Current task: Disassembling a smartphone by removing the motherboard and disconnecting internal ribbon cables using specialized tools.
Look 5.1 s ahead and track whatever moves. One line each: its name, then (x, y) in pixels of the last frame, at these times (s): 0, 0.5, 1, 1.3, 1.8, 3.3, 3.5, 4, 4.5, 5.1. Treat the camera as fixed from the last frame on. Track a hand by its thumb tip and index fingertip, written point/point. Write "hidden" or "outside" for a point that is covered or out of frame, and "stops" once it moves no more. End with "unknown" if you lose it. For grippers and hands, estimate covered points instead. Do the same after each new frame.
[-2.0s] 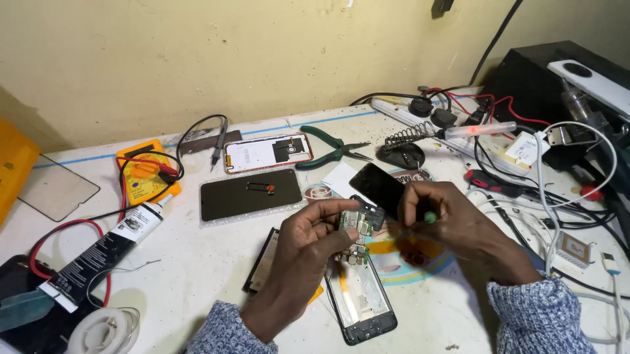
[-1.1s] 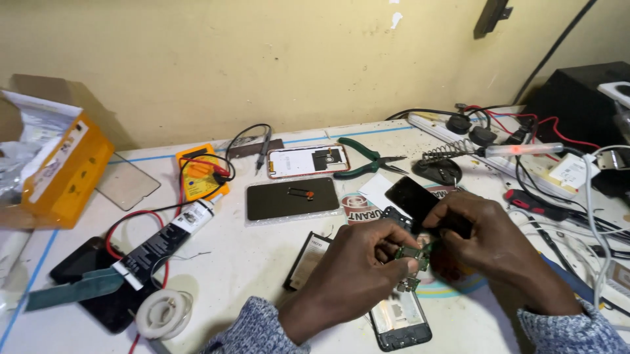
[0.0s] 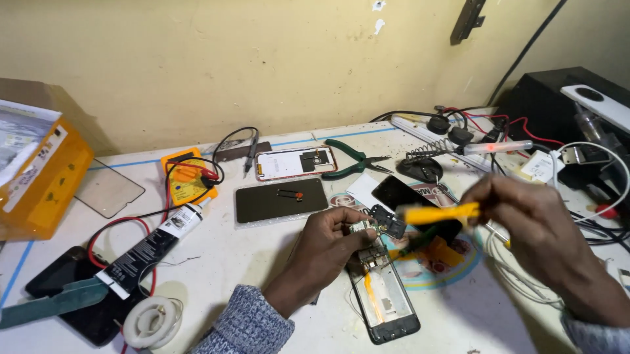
green phone motherboard: (370, 248) (379, 248) (381, 250) (382, 251) (384, 251) (400, 232) (396, 237) (395, 247) (399, 252) (387, 274)
yellow cleaning brush: (443, 212) (413, 207) (426, 207) (427, 209) (439, 202) (446, 210) (433, 217) (418, 213) (422, 220) (436, 222)
left hand: (375, 232)/(371, 224) (389, 238)/(381, 227) (392, 243)/(385, 230) (394, 243)/(387, 230) (394, 246)/(386, 232) (396, 233)/(399, 227) (395, 236)/(390, 224) (396, 241)/(394, 234) (399, 244)/(397, 239) (390, 265)/(392, 255)
right hand: (488, 214)/(465, 215) (410, 208)/(423, 212) (423, 207)/(437, 208) (422, 208)/(437, 210) (432, 201)/(446, 202) (407, 230)/(415, 226) (413, 234)/(408, 221) (418, 216)/(424, 213) (425, 214)/(436, 214) (446, 199)/(454, 208)

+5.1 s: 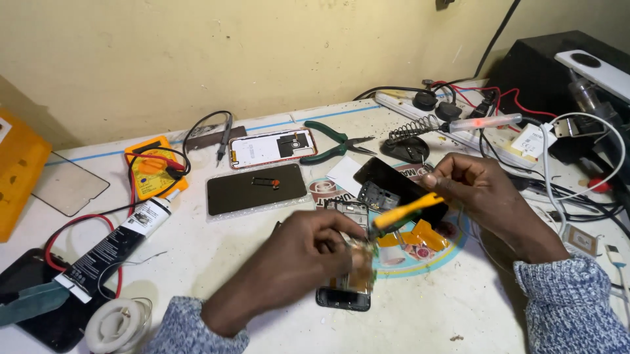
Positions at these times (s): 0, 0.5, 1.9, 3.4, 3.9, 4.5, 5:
green phone motherboard: (358, 267) (388, 332) (373, 334) stops
yellow cleaning brush: (413, 206) (453, 292) (450, 254) (406, 199) (410, 181) (443, 144) (391, 201)
small dark and silver flex cable: hidden hidden (345, 202) (344, 201) (341, 199) (347, 203) (360, 219)
left hand: (363, 256)/(366, 245) (384, 333)/(362, 328) (342, 204)/(353, 205) (338, 207)/(339, 198) (338, 206)/(338, 196) (344, 208)/(344, 198) (362, 222)/(364, 214)
right hand: (427, 181)/(435, 190) (403, 247)/(401, 244) (353, 209)/(355, 202) (448, 192)/(432, 189) (438, 185)/(437, 184) (405, 185)/(425, 196) (370, 226)/(374, 214)

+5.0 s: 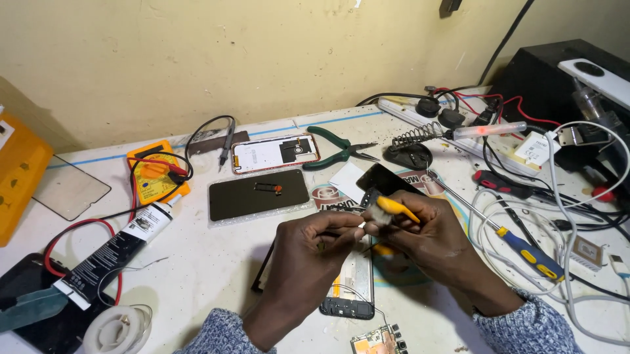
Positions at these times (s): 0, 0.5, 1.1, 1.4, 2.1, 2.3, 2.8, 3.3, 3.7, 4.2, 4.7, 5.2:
yellow cleaning brush: (396, 208) (383, 234) (441, 276) (416, 295) stops
small white paper envelope: (348, 180) (348, 180) (348, 180) (348, 180) (318, 187) (317, 185) (314, 168) (301, 180) (300, 182) (317, 199) (308, 199) (303, 182)
small dark and silver flex cable: (362, 225) (380, 234) (401, 246) (401, 246) (401, 246) (401, 246) (401, 246) (401, 246) hidden hidden hidden hidden
soldering iron with black coil stand: (424, 143) (424, 143) (424, 143) (424, 143) (424, 143) (424, 143) (424, 143) (424, 143) (418, 138) (419, 120) stops
left hand: (365, 229)/(367, 221) (373, 243)/(367, 235) (311, 228)/(313, 228) (317, 215)/(322, 207) (303, 199)/(315, 193) (308, 199)/(317, 193) (332, 199)/(299, 144) (309, 191)/(318, 174) (308, 191)/(311, 173) (328, 204)/(333, 188) (323, 203)/(319, 179) (316, 186)/(324, 189)
right hand: (372, 232)/(376, 220) (387, 238)/(373, 228) (411, 241)/(436, 246) (391, 202)/(422, 214) (322, 178)/(332, 170) (326, 175)/(327, 175) (340, 144)/(342, 128) (441, 137)/(438, 110) (393, 165)/(395, 162) (354, 187)/(347, 168) (343, 188)/(340, 180) (335, 199)/(331, 189)

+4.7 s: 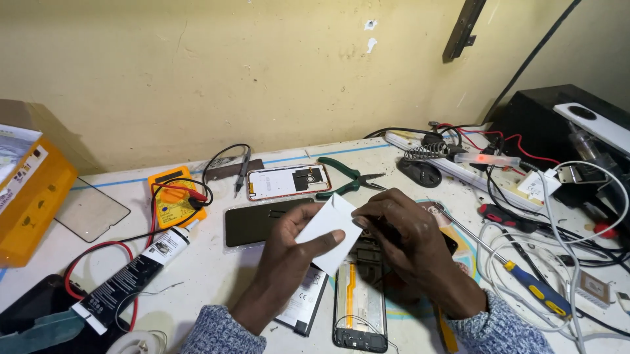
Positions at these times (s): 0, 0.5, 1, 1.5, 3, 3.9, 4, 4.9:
small white paper envelope: (331, 233) (326, 217) (332, 224) (332, 226) (326, 215) (327, 228) (334, 243) (347, 228)
left hand: (340, 235)/(335, 211) (333, 219)/(339, 220) (337, 243)/(338, 206) (331, 253)/(330, 207) (330, 227)/(351, 238) (323, 237)/(325, 226) (323, 265)/(323, 248) (352, 245)/(352, 207)
right hand: (359, 222)/(356, 214) (351, 231)/(347, 221) (360, 243)/(356, 235) (346, 242)/(341, 235) (378, 207)/(376, 210) (372, 216)/(378, 198) (370, 219)/(378, 200) (354, 232)/(357, 230)

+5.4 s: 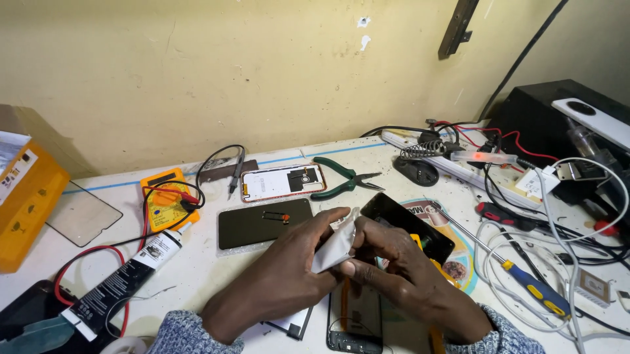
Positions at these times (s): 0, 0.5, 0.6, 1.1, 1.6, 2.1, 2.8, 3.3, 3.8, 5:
small white paper envelope: (336, 244) (328, 240) (325, 234) (342, 260) (316, 237) (245, 277) stops
thin orange and white flex cable: hidden hidden hidden hidden (338, 266) (359, 247) (361, 251) (354, 240) (356, 241) (369, 241)
left hand: (343, 268)/(350, 208) (327, 264)/(331, 245) (287, 254)/(317, 231) (311, 237)/(326, 239) (263, 224)/(301, 207) (307, 271)/(304, 216) (350, 250)/(350, 253) (351, 245)/(355, 253) (355, 245)/(355, 252) (358, 254)/(357, 238)
right hand: (341, 264)/(353, 268) (365, 244)/(368, 231) (374, 256)/(366, 219) (358, 297)/(327, 235) (363, 294)/(327, 238) (369, 269)/(345, 212) (365, 260)/(346, 209) (366, 244)/(362, 231) (364, 242)/(358, 234) (407, 285)/(417, 272)

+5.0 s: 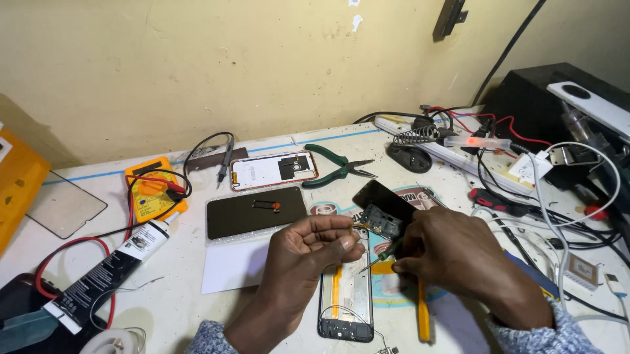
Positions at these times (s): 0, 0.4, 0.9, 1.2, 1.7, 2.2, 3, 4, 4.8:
small dark and silver flex cable: hidden (392, 258) (372, 214) (369, 223) (357, 225) (360, 216) (358, 222) (357, 224) (363, 221)
thin orange and white flex cable: (362, 227) (360, 231) (358, 226) (358, 236) (350, 232) (345, 227) stops
left hand: (351, 241)/(350, 224) (356, 245)/(352, 233) (353, 240)/(344, 228) (356, 242)/(357, 235) (358, 247)/(359, 241) (345, 232)/(350, 232) (345, 235)/(348, 240) stops
right hand: (401, 271)/(411, 257) (398, 271)/(410, 264) (379, 225)/(386, 214) (366, 234)/(357, 218) (362, 234)/(358, 221) (371, 213)/(366, 202) (363, 224)/(367, 213) (361, 225)/(368, 219) (362, 224)/(365, 223)

